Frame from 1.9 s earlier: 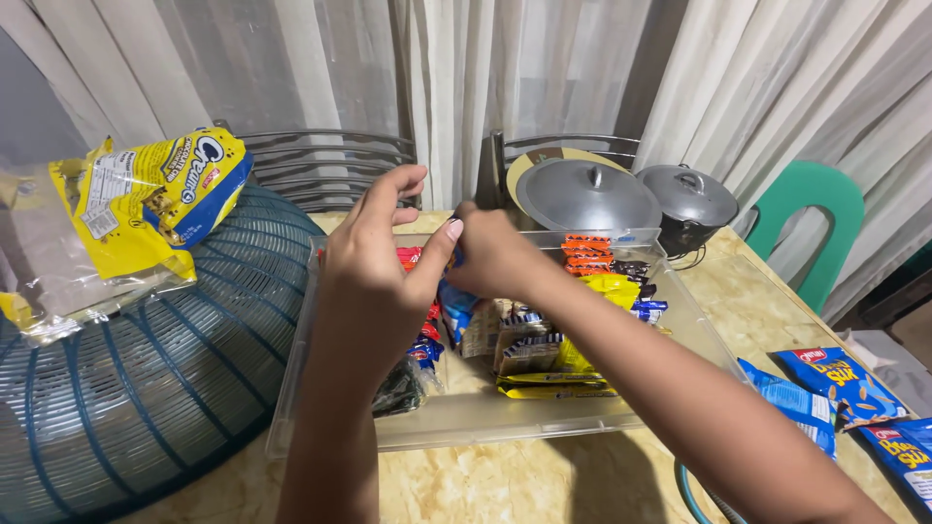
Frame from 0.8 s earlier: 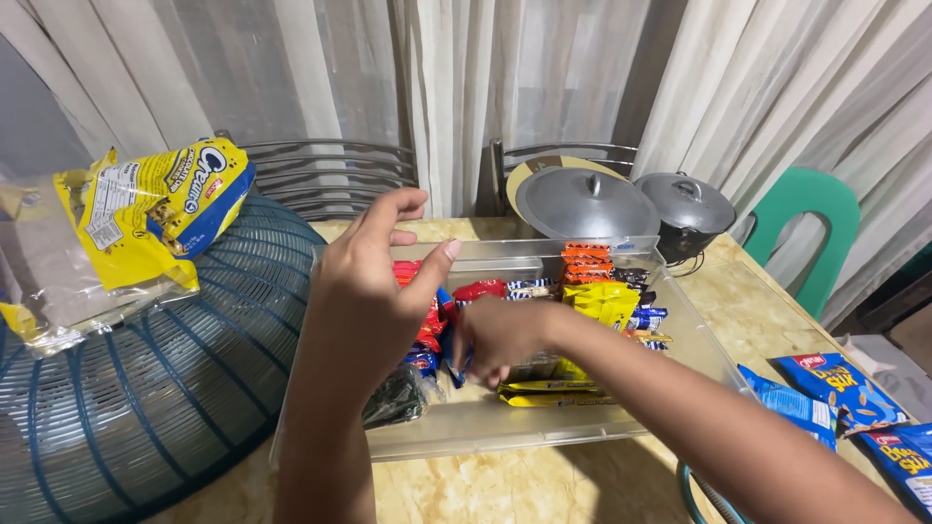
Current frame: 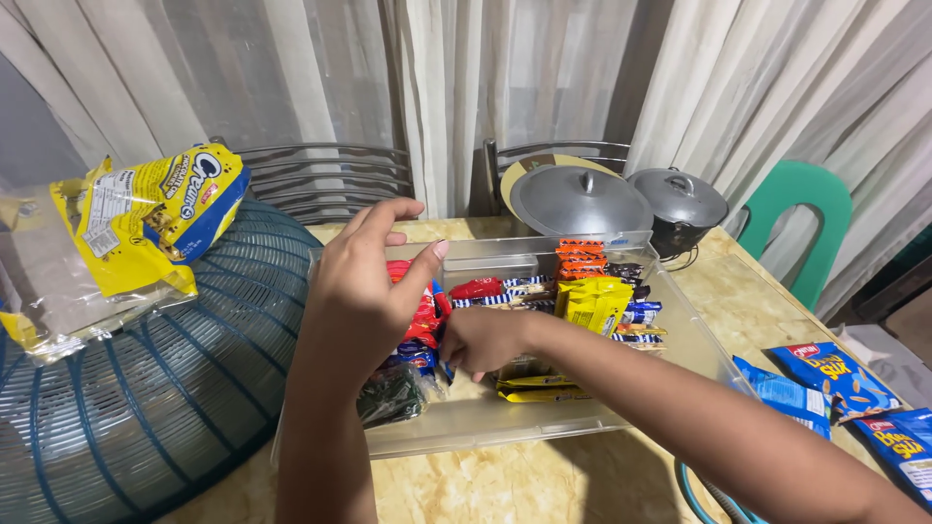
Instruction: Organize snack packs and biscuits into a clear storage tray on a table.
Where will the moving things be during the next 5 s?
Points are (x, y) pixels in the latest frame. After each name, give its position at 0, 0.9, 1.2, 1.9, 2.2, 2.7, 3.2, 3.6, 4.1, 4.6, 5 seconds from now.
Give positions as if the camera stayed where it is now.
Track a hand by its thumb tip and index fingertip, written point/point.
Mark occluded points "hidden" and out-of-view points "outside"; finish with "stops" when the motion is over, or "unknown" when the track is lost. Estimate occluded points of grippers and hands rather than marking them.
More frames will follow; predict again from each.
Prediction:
blue Bread Stix snack pack: (786, 397) (786, 397) (786, 397) (807, 407) outside (542, 301) (463, 338) (474, 323) (472, 337) (432, 351) (430, 353)
left hand: (440, 247)/(414, 209) (461, 265)/(446, 233) (459, 266)/(454, 237) (413, 267)/(417, 233) (417, 266)/(418, 234) (407, 279)/(412, 247) (417, 279)/(417, 246) (413, 284)/(415, 247) (412, 286)/(412, 250) stops
right hand: (468, 365)/(449, 370) (838, 402)/(844, 371) (786, 392)/(814, 371) (791, 400)/(797, 366) (925, 329)/outside (560, 296)/(575, 286) (490, 343)/(509, 341) (507, 325)/(520, 321) (503, 340)/(519, 336) (459, 357)/(473, 351) (460, 349)/(477, 352)

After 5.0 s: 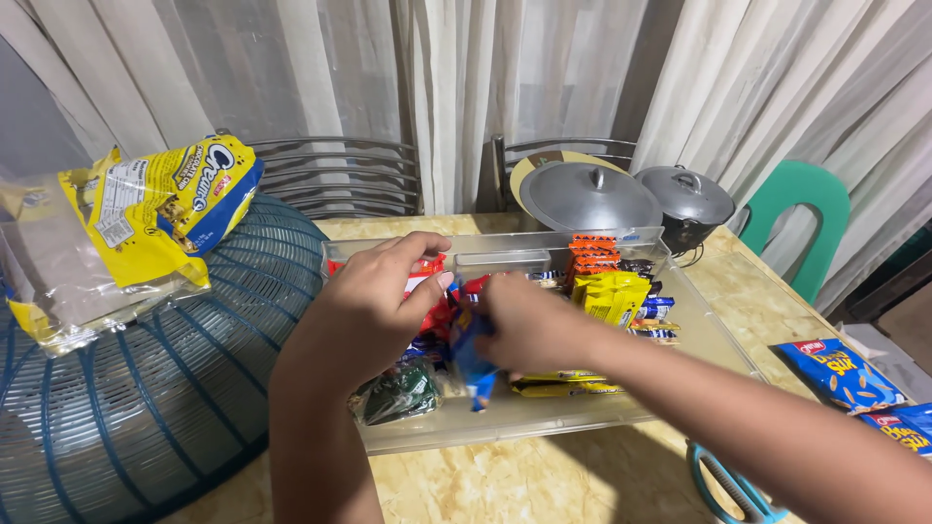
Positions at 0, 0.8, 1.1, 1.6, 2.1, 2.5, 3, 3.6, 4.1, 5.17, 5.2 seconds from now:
blue Bread Stix snack pack: (472, 349) (491, 347) (487, 348) (518, 292) (510, 266) (539, 274) (498, 326) (459, 340) (467, 370) (469, 361) (469, 361)
left hand: (442, 285)/(437, 248) (448, 282)/(445, 247) (446, 280)/(443, 247) (461, 294)/(452, 237) (487, 303)/(454, 269) (517, 301)/(498, 261) (482, 323)/(465, 268) (448, 289)/(428, 245) (460, 299)/(441, 248) (477, 300)/(458, 251) (477, 301)/(460, 253)
right hand: (486, 347)/(502, 349) (503, 341)/(516, 341) (498, 345)/(504, 341) (536, 301)/(541, 295) (547, 271)/(570, 265) (574, 287)/(567, 256) (528, 328)/(529, 308) (494, 348)/(501, 350) (474, 368)/(494, 356) (596, 265)/(598, 268) (627, 257)/(628, 262)

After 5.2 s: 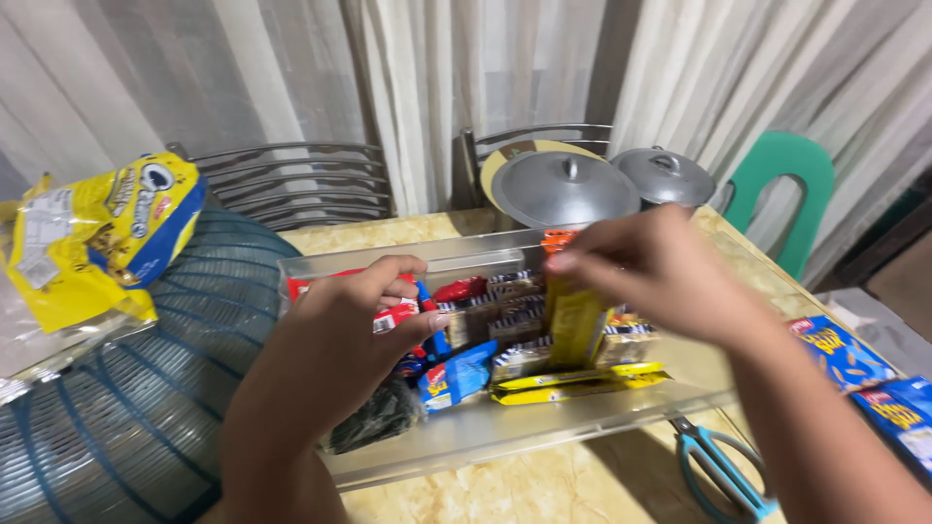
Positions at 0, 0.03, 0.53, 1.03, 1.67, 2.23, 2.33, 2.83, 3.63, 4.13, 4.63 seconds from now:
blue Bread Stix snack pack: (840, 352) (840, 352) (808, 343) (801, 335) (707, 242) (486, 288) (470, 278) (474, 311) (442, 378) (440, 384) (435, 395)
left hand: (439, 320)/(418, 266) (440, 321)/(420, 268) (470, 328)/(451, 275) (430, 323)/(412, 285) (412, 312)/(392, 258) (482, 338)/(431, 196) (471, 324)/(415, 199) (447, 338)/(410, 258) (397, 311)/(350, 217) (395, 306)/(355, 218) (396, 306)/(358, 222)
right hand: (568, 269)/(572, 270) (600, 257)/(603, 261) (785, 358)/(836, 311) (784, 345)/(844, 303) (711, 239)/(728, 148) (528, 289)/(493, 225) (526, 274)/(496, 237) (506, 281)/(489, 266) (475, 366)/(459, 361) (468, 387)/(452, 386) (472, 394)/(456, 385)

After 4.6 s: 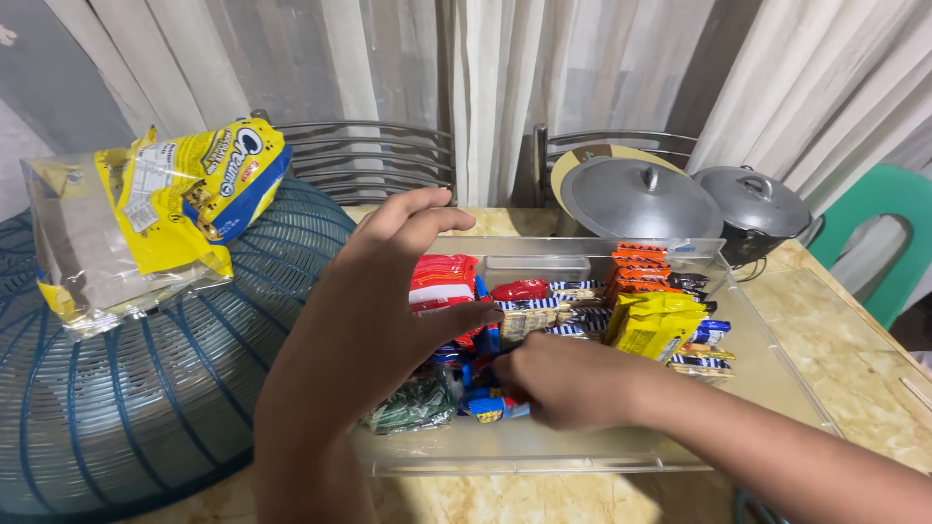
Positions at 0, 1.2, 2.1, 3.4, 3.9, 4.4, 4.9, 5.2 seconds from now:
blue Bread Stix snack pack: (481, 373) (481, 373) (481, 373) (481, 373) (481, 373) (481, 373) (481, 373) (504, 365)
blue Bread Stix snack pack: hidden hidden outside (784, 346) (608, 335) (553, 349) (636, 310) (699, 281)
left hand: (489, 312)/(462, 219) (510, 334)/(491, 246) (461, 313)/(442, 242) (558, 339)/(525, 271) (584, 361)/(558, 270) (530, 348)/(538, 271) (502, 330)/(493, 305) (492, 365)/(488, 345)
right hand: (534, 410)/(516, 396) (811, 302)/(772, 285) outside (690, 366)/(790, 197) (565, 380)/(622, 229) (577, 351)/(578, 289) (674, 304)/(675, 289) (741, 281)/(747, 270)

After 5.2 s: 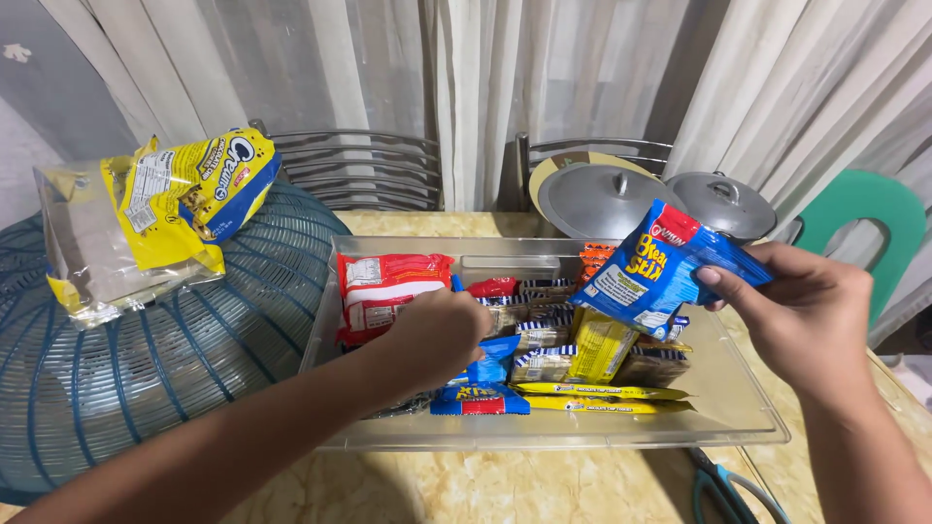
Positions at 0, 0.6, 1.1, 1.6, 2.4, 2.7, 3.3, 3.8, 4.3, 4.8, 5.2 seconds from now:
blue Bread Stix snack pack: (491, 360) (494, 363) (493, 376) (496, 377) (493, 382) (492, 376) (490, 381) (490, 383) (493, 380) (488, 371) (484, 371)
blue Bread Stix snack pack: (663, 272) (647, 263) (509, 286) (467, 336) (473, 355) (470, 351) (469, 354) (464, 350) (463, 327) (467, 341) (477, 340)
left hand: (479, 359)/(474, 340) (484, 339)/(479, 343) (464, 395)/(465, 396) (464, 394)/(462, 398) (462, 393)/(453, 397) (465, 420)/(461, 393) (455, 430)/(443, 408) (439, 391)/(435, 394) (437, 387)/(437, 390) (434, 384)/(437, 383) (428, 382)/(435, 380)
right hand: (709, 275)/(715, 264) (689, 268)/(695, 262) (549, 284)/(562, 286) (492, 327)/(495, 319) (494, 344)/(473, 336) (505, 360)/(485, 338) (493, 370)/(478, 346) (491, 353)/(488, 351) (490, 353)/(494, 354) (480, 359)/(481, 347) (473, 343)/(480, 342)

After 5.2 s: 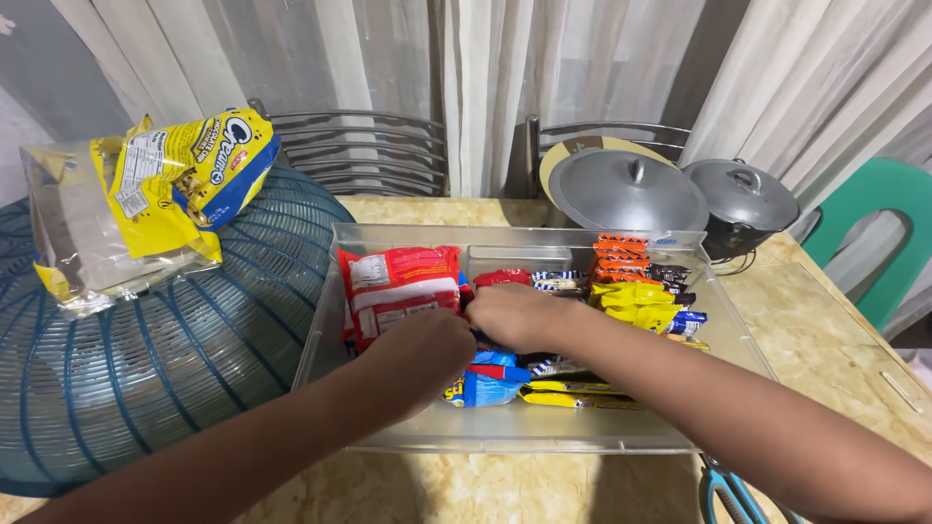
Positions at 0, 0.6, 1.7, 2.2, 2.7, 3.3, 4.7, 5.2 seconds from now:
blue Bread Stix snack pack: (492, 339) (514, 340) (527, 345) (527, 345) (527, 345) (527, 345) (527, 345) hidden
left hand: (435, 375)/(442, 372) (481, 411)/(488, 360) (498, 344)/(510, 342) (516, 293)/(514, 292) (524, 289)/(518, 290) (536, 337)/(535, 322) (556, 328)/(558, 299) (540, 350)/(542, 335)
right hand: (481, 335)/(488, 334) (717, 311)/(704, 302) (754, 325)/(738, 318) (748, 326)/(734, 318) (748, 329)/(733, 321) (731, 322)/(721, 311) (724, 324)/(714, 315) (724, 323)/(714, 316)

